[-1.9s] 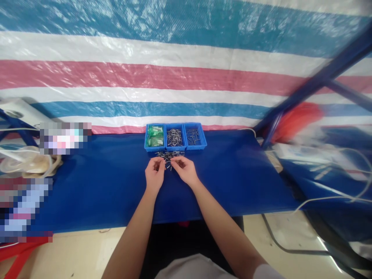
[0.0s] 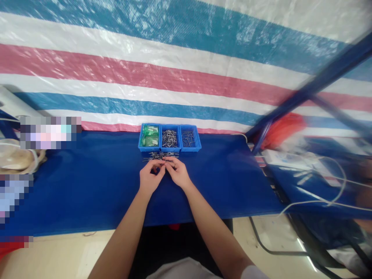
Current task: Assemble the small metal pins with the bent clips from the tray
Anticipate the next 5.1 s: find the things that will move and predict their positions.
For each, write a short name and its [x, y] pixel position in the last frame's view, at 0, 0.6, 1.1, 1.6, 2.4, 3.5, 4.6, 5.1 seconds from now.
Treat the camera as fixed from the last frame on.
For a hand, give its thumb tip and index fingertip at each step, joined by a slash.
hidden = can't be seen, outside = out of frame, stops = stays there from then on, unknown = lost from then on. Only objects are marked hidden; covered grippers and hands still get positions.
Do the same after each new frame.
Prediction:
left hand: [164, 167]/[163, 163] [164, 165]/[162, 163] [160, 162]/[159, 160] [158, 162]/[157, 160] [158, 162]/[157, 161] [63, 141]/[61, 140] [59, 143]/[61, 137] [80, 146]/[79, 141]
right hand: [165, 164]/[164, 159] [166, 163]/[166, 162] [166, 162]/[166, 161] [172, 157]/[171, 153] [170, 163]/[164, 162] stops

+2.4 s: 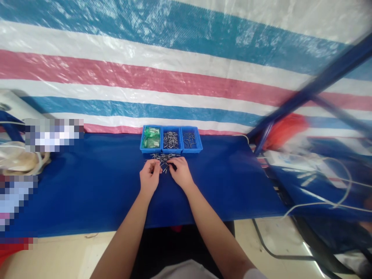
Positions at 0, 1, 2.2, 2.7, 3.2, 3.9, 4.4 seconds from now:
left hand: [159, 164]/[159, 163] [66, 143]/[64, 143] [63, 145]/[65, 139] [83, 148]/[82, 143] [163, 167]/[164, 162] stops

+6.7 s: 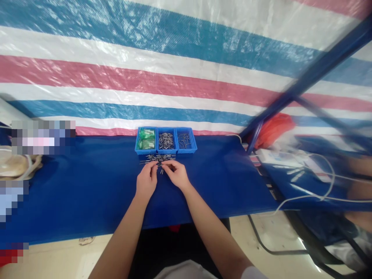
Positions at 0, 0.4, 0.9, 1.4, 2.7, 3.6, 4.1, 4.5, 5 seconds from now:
right hand: [163, 166]/[162, 163] [163, 166]/[162, 163] [162, 168]/[159, 166] [163, 166]/[163, 165] [163, 166]/[162, 168] [164, 165]/[163, 167] [163, 166]/[162, 170] [166, 162]/[165, 164] [170, 159]/[171, 150]

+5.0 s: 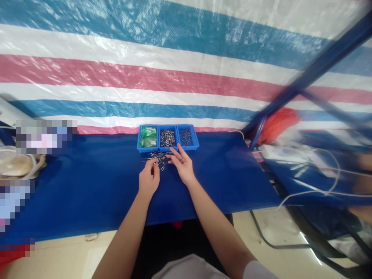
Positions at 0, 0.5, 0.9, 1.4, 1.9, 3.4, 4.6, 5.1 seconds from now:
small metal pin: hidden [161, 167] [160, 166] [160, 166] [171, 158] hidden hidden hidden
right hand: [173, 157]/[173, 148] [166, 171]/[157, 170] [165, 169]/[157, 169] [166, 169]/[158, 167] [172, 160]/[172, 156] [164, 165]/[164, 162] stops

